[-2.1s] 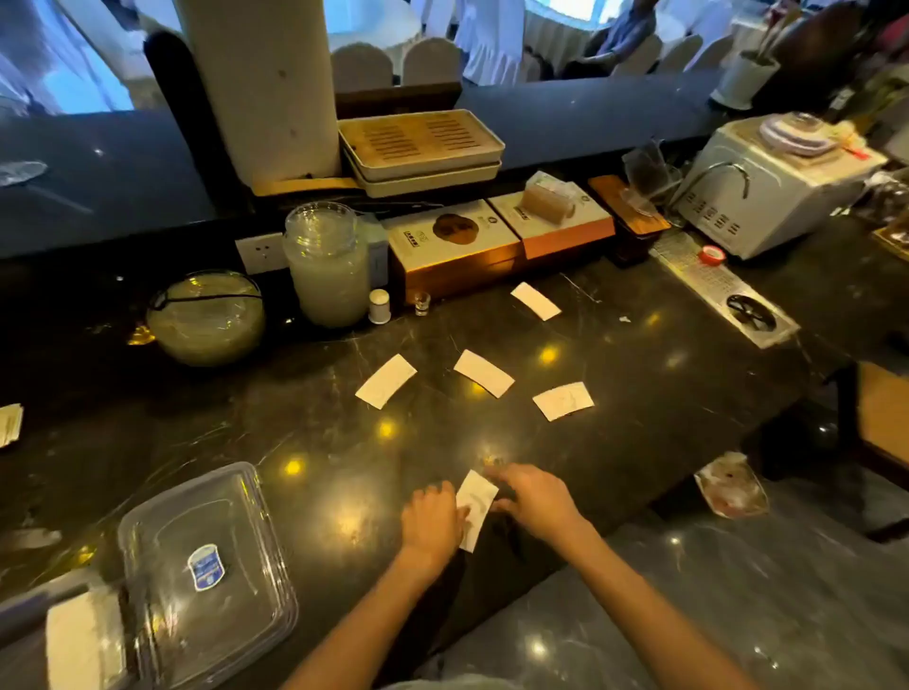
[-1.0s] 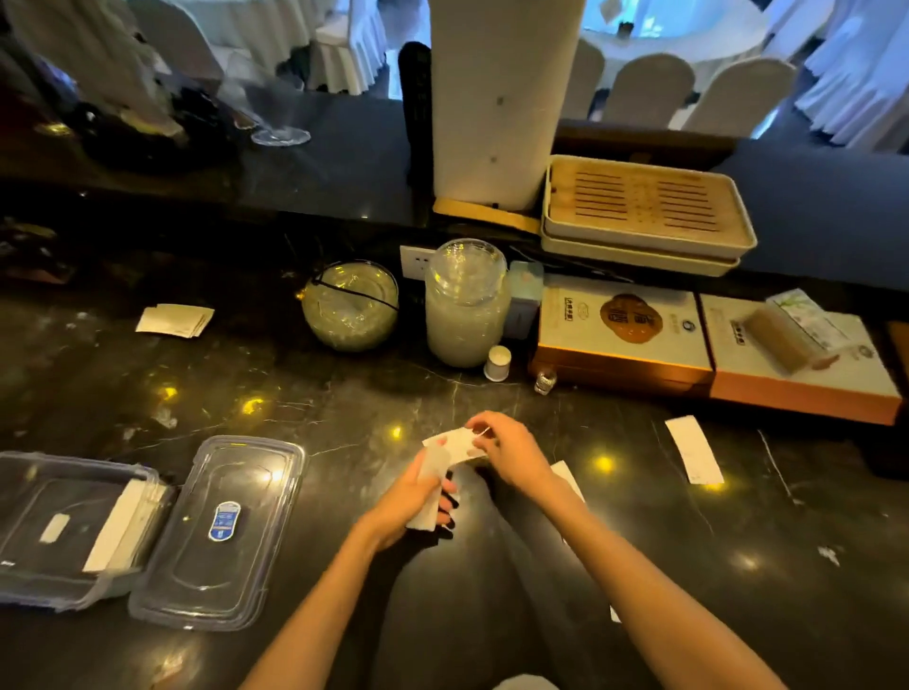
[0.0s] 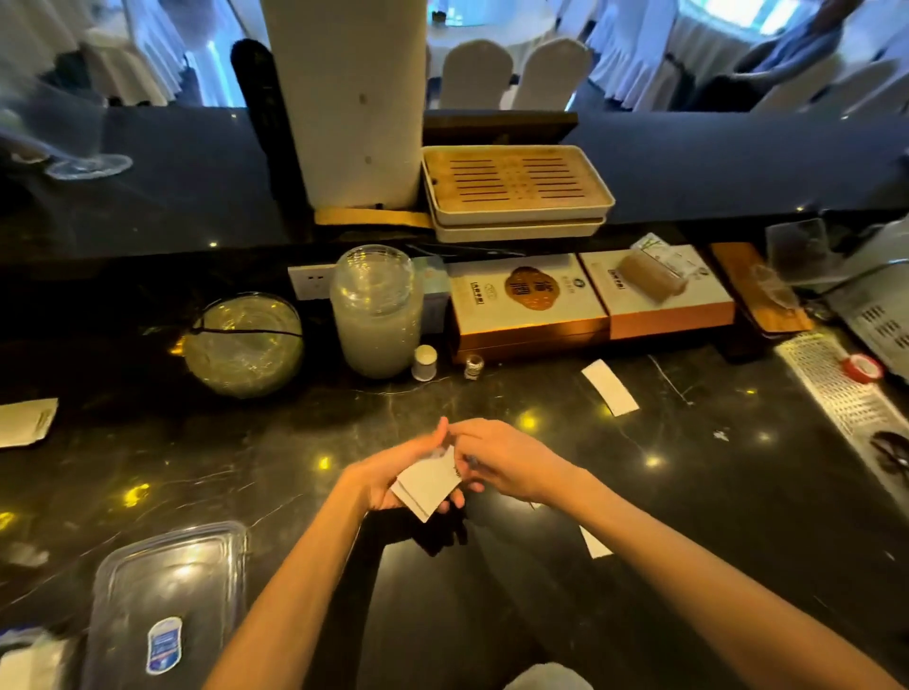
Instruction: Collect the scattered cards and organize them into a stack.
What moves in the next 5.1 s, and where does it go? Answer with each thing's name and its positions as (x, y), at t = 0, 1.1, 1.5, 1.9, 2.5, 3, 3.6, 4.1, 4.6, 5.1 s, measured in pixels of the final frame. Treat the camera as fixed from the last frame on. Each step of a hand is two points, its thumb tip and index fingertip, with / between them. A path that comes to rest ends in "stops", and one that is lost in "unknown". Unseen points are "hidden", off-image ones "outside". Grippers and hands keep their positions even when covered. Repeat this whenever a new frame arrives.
stack of white cards: (418, 491) (466, 509) (527, 492) (507, 535) (560, 549) (586, 463) (524, 447) (538, 443) (602, 517) (590, 539)
white curved card: hidden (483, 469) (510, 466) (483, 513) (527, 526) hidden hidden hidden hidden hidden
white curved card: (595, 542) (595, 542) (595, 542) (620, 541) (618, 516) (580, 451) (515, 445) (527, 440) hidden hidden
white curved card: (609, 387) (609, 387) (609, 387) (609, 387) (609, 387) (609, 387) (608, 383) (594, 381) (591, 485) (560, 515)
left hand: (450, 421)/(479, 472) (488, 425)/(517, 478) (542, 433)/(554, 447) (501, 490)/(503, 483) (577, 477)/(583, 497) (596, 420)/(595, 423) (527, 432)/(506, 415) (528, 402)/(522, 406) (604, 425)/(636, 460) (574, 473)/(562, 453)
right hand: (463, 467)/(465, 466) (523, 489)/(520, 479) (598, 492)/(594, 476) (635, 565)/(631, 530) (653, 527)/(645, 510) (648, 440)/(634, 429) (619, 404)/(639, 388) (617, 403)/(621, 388) (659, 485)/(654, 473) (644, 609)/(590, 498)

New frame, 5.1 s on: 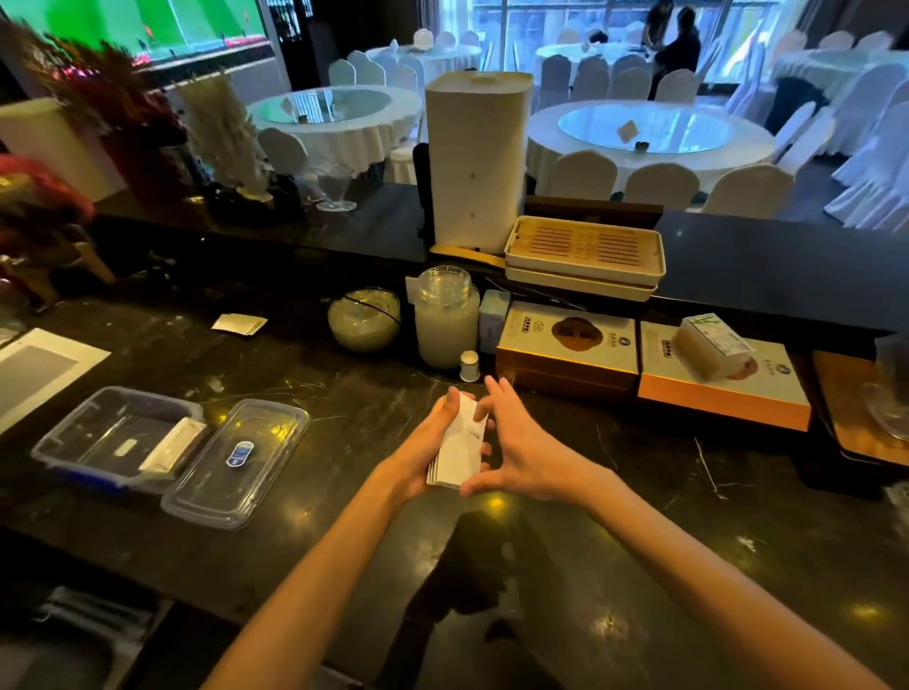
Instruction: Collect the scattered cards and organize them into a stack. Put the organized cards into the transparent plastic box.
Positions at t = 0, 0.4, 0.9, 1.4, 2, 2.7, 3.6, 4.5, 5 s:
stack of white cards: (457, 444) (448, 467) (383, 425) (346, 532) (339, 532) (339, 531) (203, 546) outside (47, 366)
left hand: (460, 390)/(479, 398) (457, 402)/(465, 391) (369, 438)/(382, 428) (321, 538)/(342, 520) (321, 536)/(336, 504) (323, 536)/(336, 509) (199, 524)/(218, 512) outside (19, 364)/(34, 360)
right hand: (459, 490)/(468, 416) (427, 513)/(448, 451) (347, 462)/(396, 406) (352, 546)/(369, 522) (349, 560)/(372, 524) (353, 553)/(368, 521) (195, 562)/(223, 544) outside (35, 374)/(65, 366)

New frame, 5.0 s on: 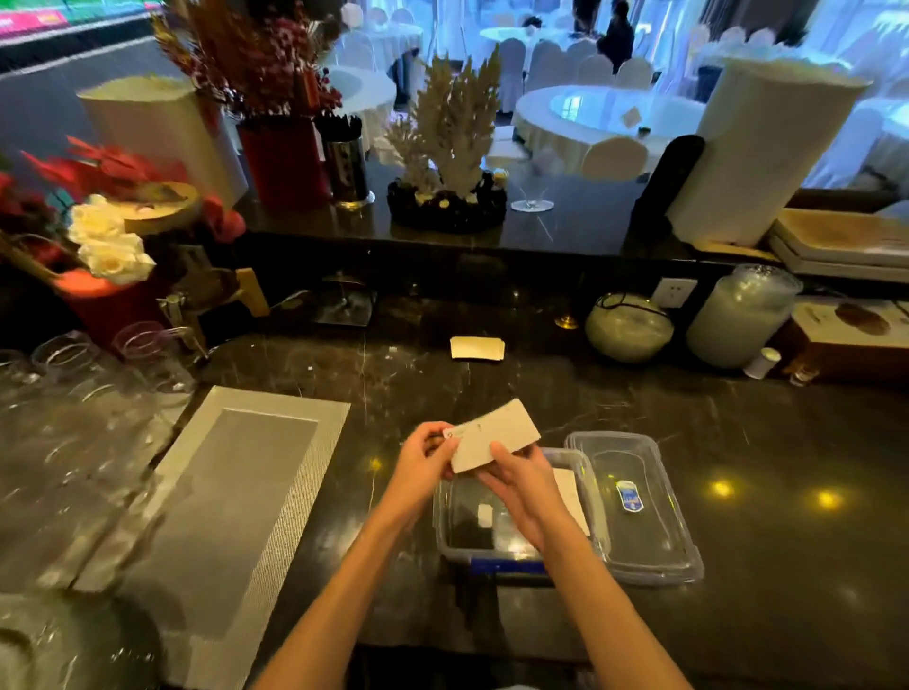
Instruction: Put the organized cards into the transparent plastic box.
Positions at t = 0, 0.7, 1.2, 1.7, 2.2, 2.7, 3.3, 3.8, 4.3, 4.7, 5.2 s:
stack of white cards: (491, 435) (471, 324) (481, 344) (481, 340) (479, 332) (481, 335) (482, 338) (456, 386) (476, 358) (507, 322) (499, 351)
left hand: (455, 439)/(456, 430) (447, 323)/(440, 311) (466, 347)/(457, 334) (465, 345)/(462, 331) (469, 344)/(467, 313) (464, 344)/(464, 322) (462, 346)/(465, 330) (445, 389)/(458, 370) (475, 345)/(458, 324) (508, 325)/(492, 305) (498, 337)/(489, 320)
right hand: (491, 448)/(498, 430) (494, 323)/(490, 319) (500, 344)/(503, 342) (497, 347)/(499, 331) (494, 355)/(495, 320) (494, 352)/(499, 323) (490, 344)/(494, 327) (461, 393)/(463, 374) (467, 360)/(470, 349) (523, 296)/(514, 315) (510, 323)/(499, 331)

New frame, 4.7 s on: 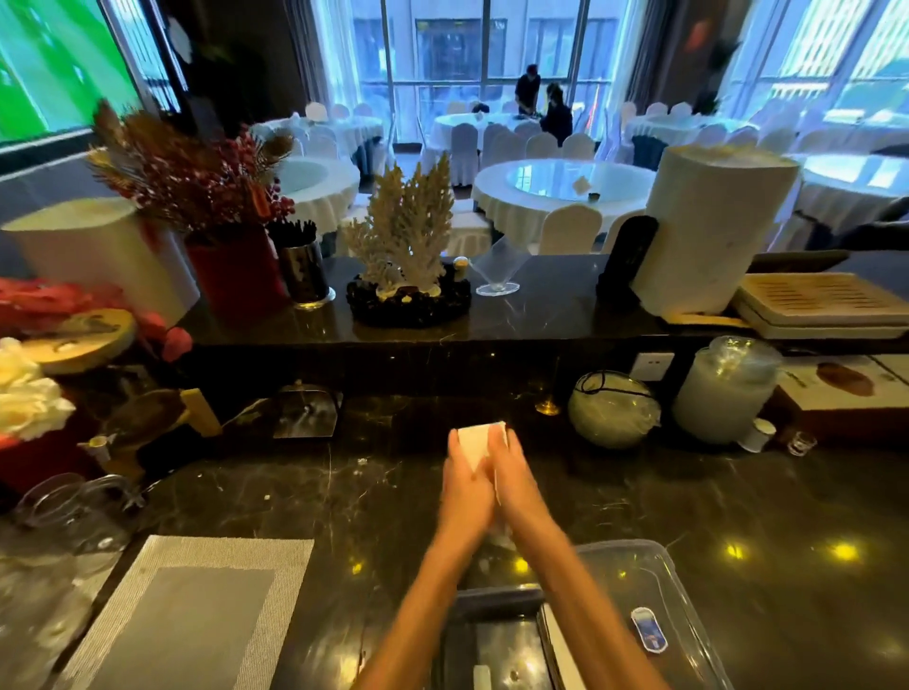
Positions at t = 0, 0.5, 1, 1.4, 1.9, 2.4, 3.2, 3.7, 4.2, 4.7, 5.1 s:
stack of white cards: (481, 450) (477, 486) (505, 568) (480, 631) (461, 647) (489, 670) (452, 673) (450, 679) (451, 680) (460, 688) (460, 688)
left hand: (483, 455)/(463, 428) (474, 469)/(462, 446) (456, 551)/(446, 524) (511, 627)/(493, 604) (461, 615)/(469, 583) (425, 630)/(404, 597) (437, 681)/(437, 622) (440, 678)/(436, 622) (440, 677)/(435, 617) (441, 652)/(403, 599) (539, 560)/(525, 522)
right hand: (497, 425)/(489, 435) (485, 456)/(474, 459) (514, 565)/(506, 559) (459, 678)/(478, 624) (485, 637)/(475, 631) (494, 660)/(508, 637) (462, 674)/(467, 661) (461, 674)/(454, 662) (463, 667)/(456, 664) (497, 639)/(484, 635) outside/(700, 680)

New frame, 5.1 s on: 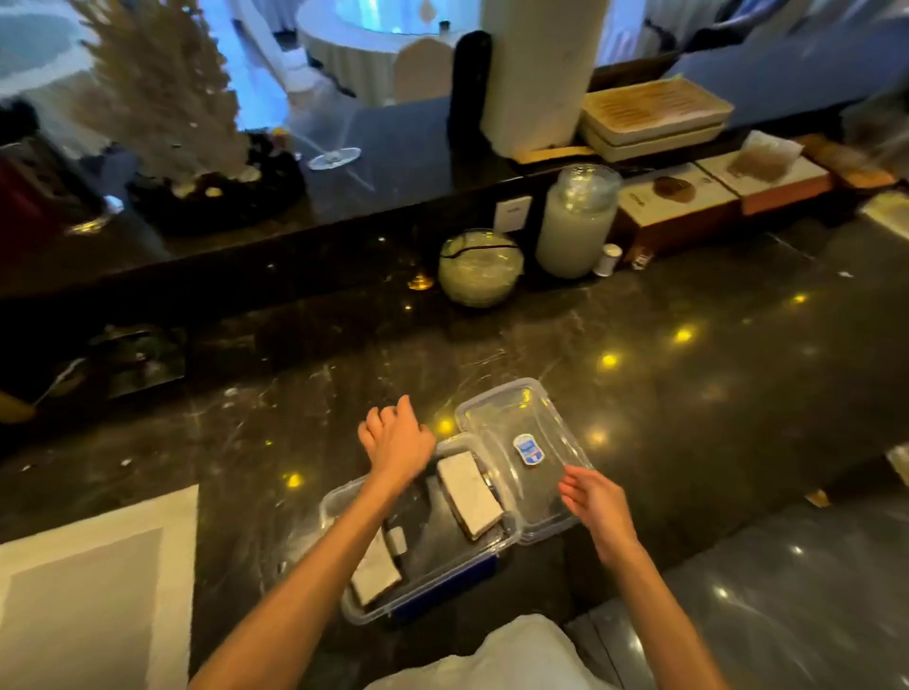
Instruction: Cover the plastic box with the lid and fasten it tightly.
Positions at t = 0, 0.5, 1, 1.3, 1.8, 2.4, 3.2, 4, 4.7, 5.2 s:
clear plastic lid with blue label: (527, 455) (532, 454) (539, 399) (436, 414) (421, 519) stops
left hand: (419, 430)/(402, 400) (490, 409)/(482, 400) (474, 358)/(468, 348) (350, 427)/(347, 424) (344, 562)/(337, 556) (343, 557)/(330, 553) (345, 553)/(332, 548) (345, 554)/(330, 548) (353, 543)/(317, 481) (415, 466)/(408, 429)
right hand: (577, 478)/(564, 474) (596, 527)/(600, 518) (603, 454)/(605, 428) (510, 407)/(508, 375) (492, 486)/(482, 440) (491, 484)/(486, 441) (492, 484)/(486, 439) (493, 486)/(490, 441) (429, 532)/(427, 462) (429, 532)/(442, 448)

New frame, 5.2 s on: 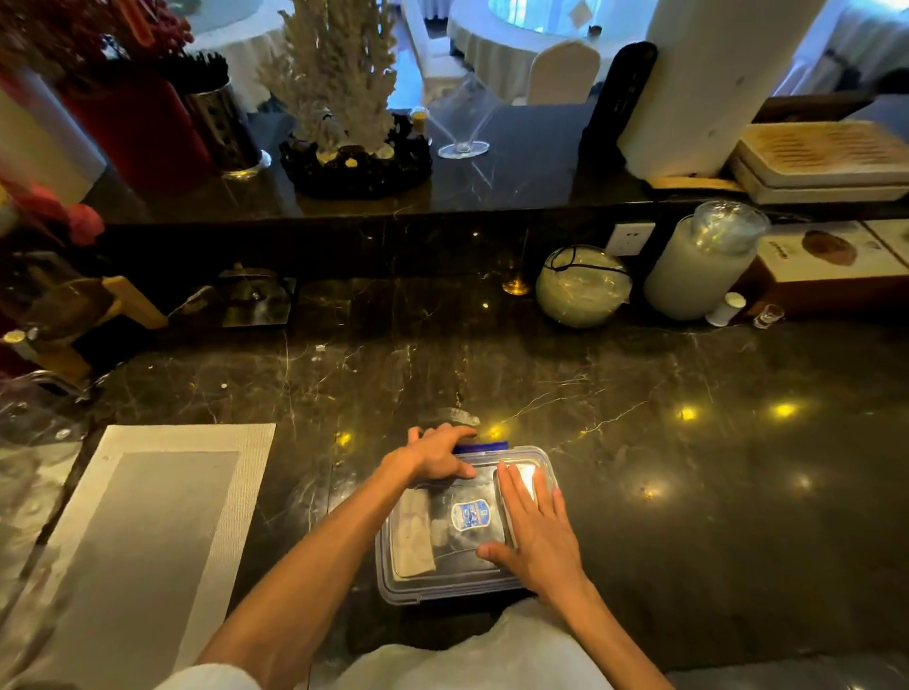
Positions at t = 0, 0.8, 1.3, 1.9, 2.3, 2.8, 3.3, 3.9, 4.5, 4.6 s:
stack of white cards: (413, 534) (413, 534) (413, 534) (413, 534) (413, 534) (413, 534) (413, 534) (401, 534) (378, 505) (378, 505)
clear plastic lid with blue label: (470, 518) (471, 518) (471, 518) (468, 519) (469, 521) (470, 519) (471, 517) (464, 511) (438, 502) (438, 502)
clear plastic box with blue latches: (470, 526) (472, 527) (472, 527) (469, 532) (469, 530) (471, 529) (471, 525) (466, 519) (439, 511) (439, 511)
left hand: (474, 468)/(475, 430) (472, 469)/(478, 437) (449, 620)/(436, 549) (437, 617)/(435, 551) (434, 605)/(434, 550) (453, 606)/(438, 548) (452, 597)/(442, 554) (377, 549)/(375, 521) (411, 558)/(398, 505) (426, 562)/(409, 506)
right hand: (475, 539)/(507, 460) (474, 539)/(507, 464) (514, 603)/(513, 555) (521, 610)/(516, 554) (519, 595)/(516, 553) (503, 598)/(518, 554) (499, 588)/(519, 563) (575, 531)/(551, 510) (485, 550)/(492, 500) (474, 553)/(480, 504)

